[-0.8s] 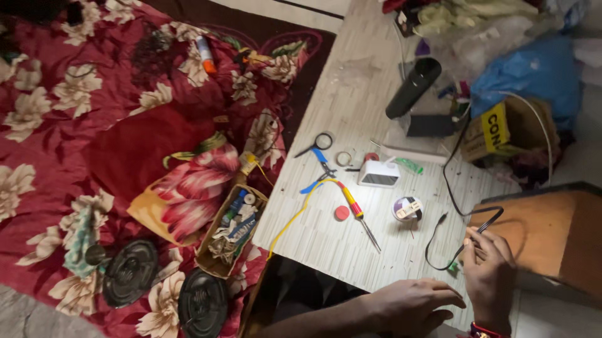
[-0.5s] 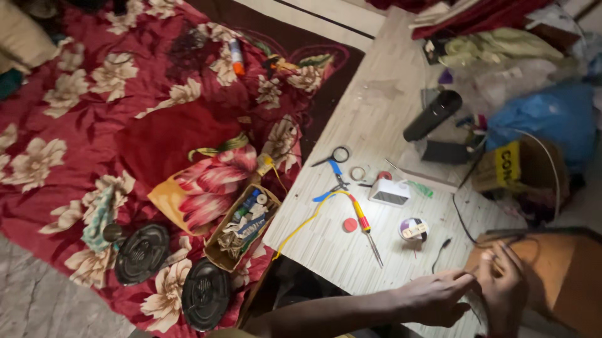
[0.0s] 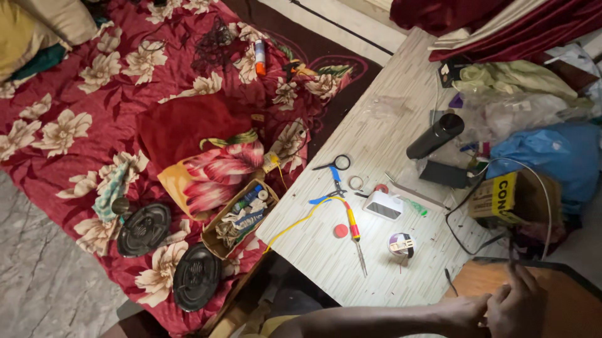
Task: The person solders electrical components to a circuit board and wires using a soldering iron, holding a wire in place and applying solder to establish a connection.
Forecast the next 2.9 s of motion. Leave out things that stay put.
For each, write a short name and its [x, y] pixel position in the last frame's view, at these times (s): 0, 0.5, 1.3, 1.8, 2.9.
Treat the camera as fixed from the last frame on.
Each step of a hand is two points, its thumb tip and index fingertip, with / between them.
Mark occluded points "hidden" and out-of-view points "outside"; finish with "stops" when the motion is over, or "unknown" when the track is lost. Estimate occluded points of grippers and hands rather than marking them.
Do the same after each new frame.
black cable with plug: [484, 245] [448, 260] [448, 260] hidden hidden
left hand: [495, 332]/[493, 304] [523, 315]/[532, 307] [242, 309]/[239, 282] [201, 309]/[201, 290] [157, 335]/[154, 316]
right hand: [508, 282]/[507, 267] [495, 286]/[506, 282] [242, 313]/[239, 283] [215, 300]/[210, 285] [170, 308]/[159, 305]

